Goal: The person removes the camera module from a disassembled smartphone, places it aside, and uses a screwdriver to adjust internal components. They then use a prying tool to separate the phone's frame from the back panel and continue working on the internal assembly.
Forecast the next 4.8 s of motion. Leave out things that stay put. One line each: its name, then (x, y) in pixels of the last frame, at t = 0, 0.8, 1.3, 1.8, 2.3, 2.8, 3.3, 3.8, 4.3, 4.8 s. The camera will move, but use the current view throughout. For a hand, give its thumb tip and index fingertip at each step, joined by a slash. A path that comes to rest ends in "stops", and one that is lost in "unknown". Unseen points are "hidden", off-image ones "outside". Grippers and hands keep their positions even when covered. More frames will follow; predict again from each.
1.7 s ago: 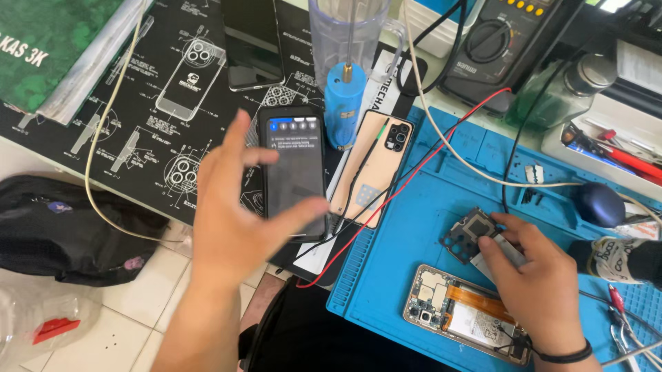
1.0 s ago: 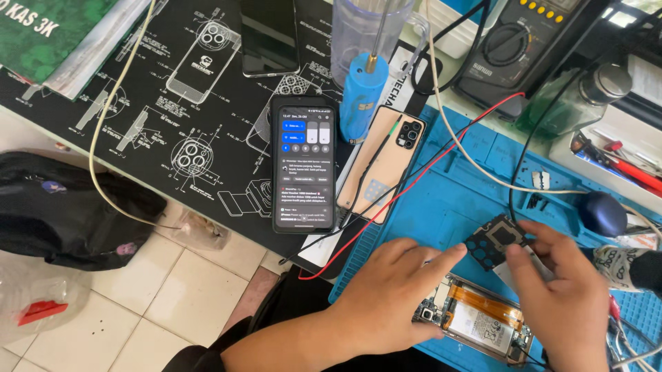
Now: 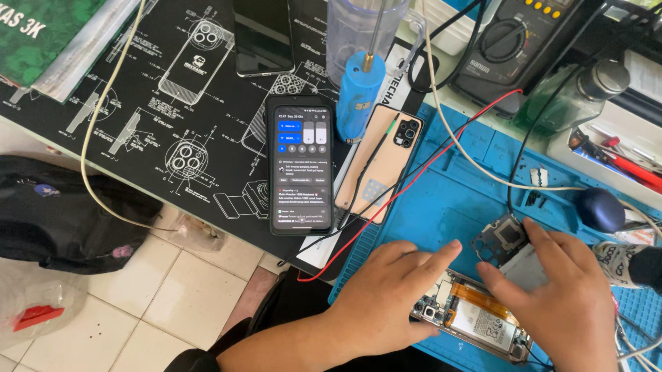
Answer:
black motherboard cover with grey film: (511, 251) (479, 304) (444, 307) (492, 267) (492, 260) stops
left hand: (433, 336)/(454, 245) (422, 341)/(439, 244) (413, 288)/(411, 218) (415, 293)/(420, 228) (417, 293)/(421, 229) (420, 295)/(420, 226) (421, 294)/(422, 225) (423, 291)/(425, 220) (437, 285)/(429, 211) (438, 283)/(427, 215)
right hand: (485, 268)/(532, 222) (465, 332)/(490, 273) (439, 338)/(455, 276) (485, 291)/(507, 256) (433, 348)/(449, 320) (424, 347)/(443, 316) (427, 346)/(442, 314) (429, 341)/(444, 310) (431, 335)/(447, 306) (430, 343)/(445, 305)

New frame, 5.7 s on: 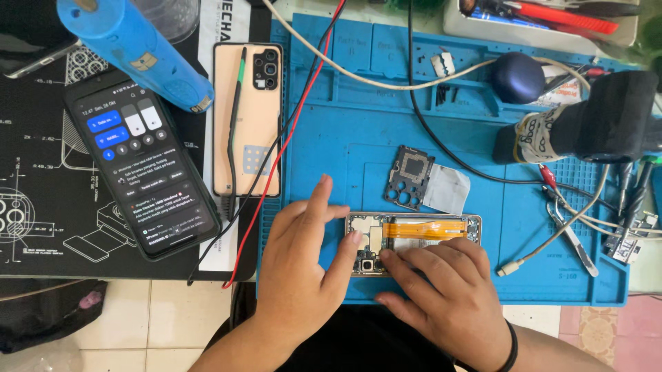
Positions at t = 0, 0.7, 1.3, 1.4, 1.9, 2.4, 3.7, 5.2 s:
black motherboard cover with grey film: (425, 182) (425, 182) (425, 182) (425, 182) (415, 185) (413, 200) (370, 253) (382, 247)
left hand: (356, 236)/(325, 176) (360, 242)/(322, 179) (357, 243)/(322, 185) (357, 243)/(322, 185) (354, 287)/(337, 197) (357, 287)/(323, 197) (334, 247)/(303, 174) (344, 241)/(303, 167)
right hand: (382, 298)/(384, 257) (374, 280)/(384, 237) (368, 281)/(382, 235) (369, 280)/(382, 231) (406, 207)/(424, 153) (416, 201)/(431, 179) (361, 230)/(381, 223) (389, 299)/(376, 288)

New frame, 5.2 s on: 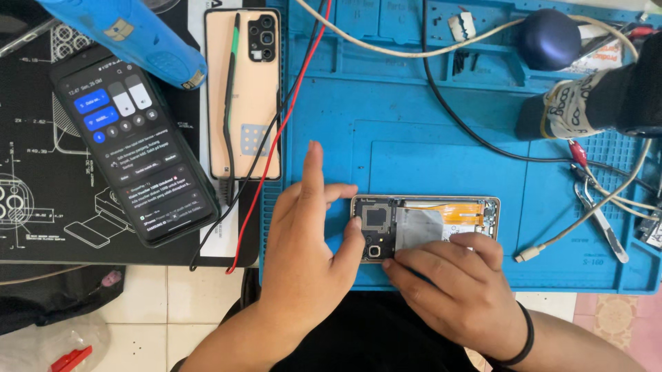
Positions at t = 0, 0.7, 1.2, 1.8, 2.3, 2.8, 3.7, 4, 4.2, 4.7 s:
black motherboard cover with grey film: (396, 227) (400, 226) (388, 245) stops
grey precision screwdriver: outside outside outside outside outside outside outside outside outside (481, 213)
left hand: (356, 221)/(310, 142) (382, 212)/(330, 138) (384, 224)/(328, 149) (385, 235)/(325, 164) (379, 237)/(315, 168) (374, 240)/(318, 173) (364, 246)/(307, 179) (366, 245)/(311, 179) (369, 245)/(312, 178) (370, 245)/(294, 173)
right hand: (403, 281)/(389, 269) (387, 291)/(396, 248) unknown

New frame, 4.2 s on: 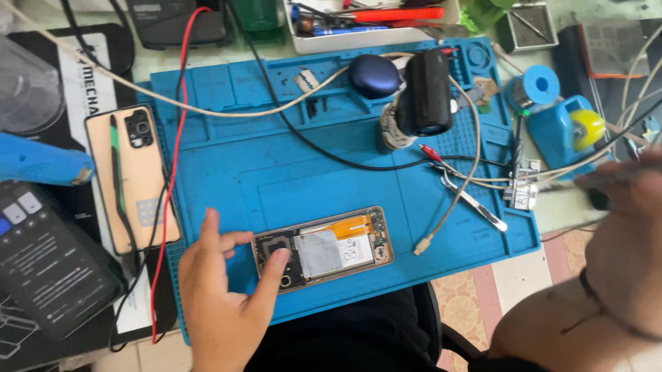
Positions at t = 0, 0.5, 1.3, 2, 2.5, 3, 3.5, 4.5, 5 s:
grey precision screwdriver: (610, 178) (321, 196) (309, 203) (335, 234) (345, 244) (381, 227) (312, 215) (267, 247) (276, 239)
left hand: (281, 254)/(210, 209) (276, 253)/(188, 208) (256, 249)/(191, 210) (277, 297)/(150, 259) (292, 306)/(185, 287) (264, 280)/(153, 229) (280, 246)/(213, 193) (272, 250)/(268, 238) (291, 283)/(268, 243)
right hand: (631, 188)/(622, 177) (317, 204)/(368, 165) (314, 208)/(353, 164) (348, 236)/(379, 188) (353, 244)/(382, 192) (361, 235)/(427, 187) (316, 224)/(331, 175) (293, 255)/(299, 242) (316, 230)/(316, 220)

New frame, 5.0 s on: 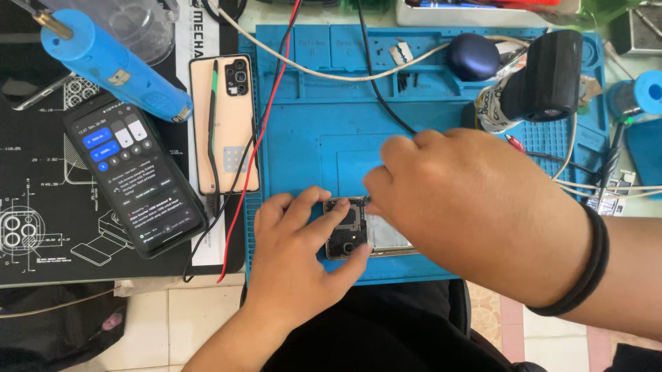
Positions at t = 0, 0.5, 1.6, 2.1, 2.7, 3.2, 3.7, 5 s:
grey precision screwdriver: (368, 200) hidden (378, 179) (371, 171) (413, 218) (418, 222) (420, 225) (362, 219)
left hand: (363, 249)/(345, 208) (360, 252)/(353, 209) (381, 270)/(340, 207) (302, 212)/(289, 195) (344, 233)/(339, 220) (340, 229)/(338, 222) (353, 238)/(346, 221) (328, 213)/(327, 167)
right hand: (405, 201)/(407, 190) (403, 207)/(403, 192) (386, 191)/(400, 177) (389, 180)/(388, 162) (427, 224)/(420, 210) (434, 223)/(428, 215) (440, 224)/(439, 214) (410, 232)/(406, 221)

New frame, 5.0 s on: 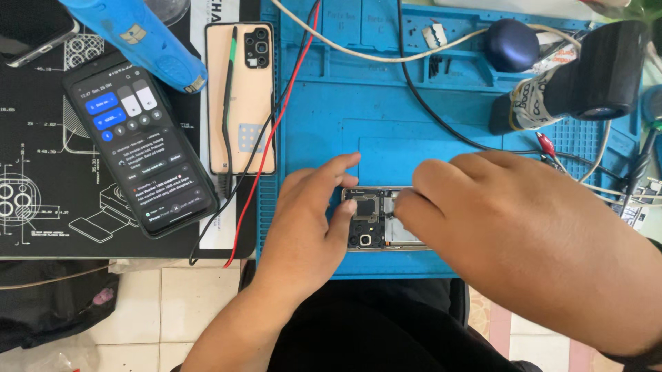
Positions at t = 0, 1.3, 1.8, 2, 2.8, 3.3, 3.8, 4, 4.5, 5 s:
grey precision screwdriver: (391, 215) (398, 214) (397, 215) (440, 217) (438, 226) (441, 231) (438, 235) (441, 230) (441, 235) (441, 237)
left hand: (350, 206)/(354, 157) (371, 211)/(354, 160) (370, 209)/(355, 161) (354, 218)/(355, 187) (383, 234)/(373, 218) (383, 240)/(379, 224) (371, 235)/(375, 221) (370, 233)/(374, 223) (371, 245)/(369, 232) (374, 248)/(370, 238)
right hand: (443, 233)/(440, 221) (436, 235)/(452, 222) (449, 240)/(445, 223) (462, 229)/(473, 208) (453, 223)/(456, 223) (456, 229)/(455, 228) (457, 232)/(456, 232) (460, 228)/(456, 229) (456, 234)/(455, 231) (457, 237)/(460, 232)

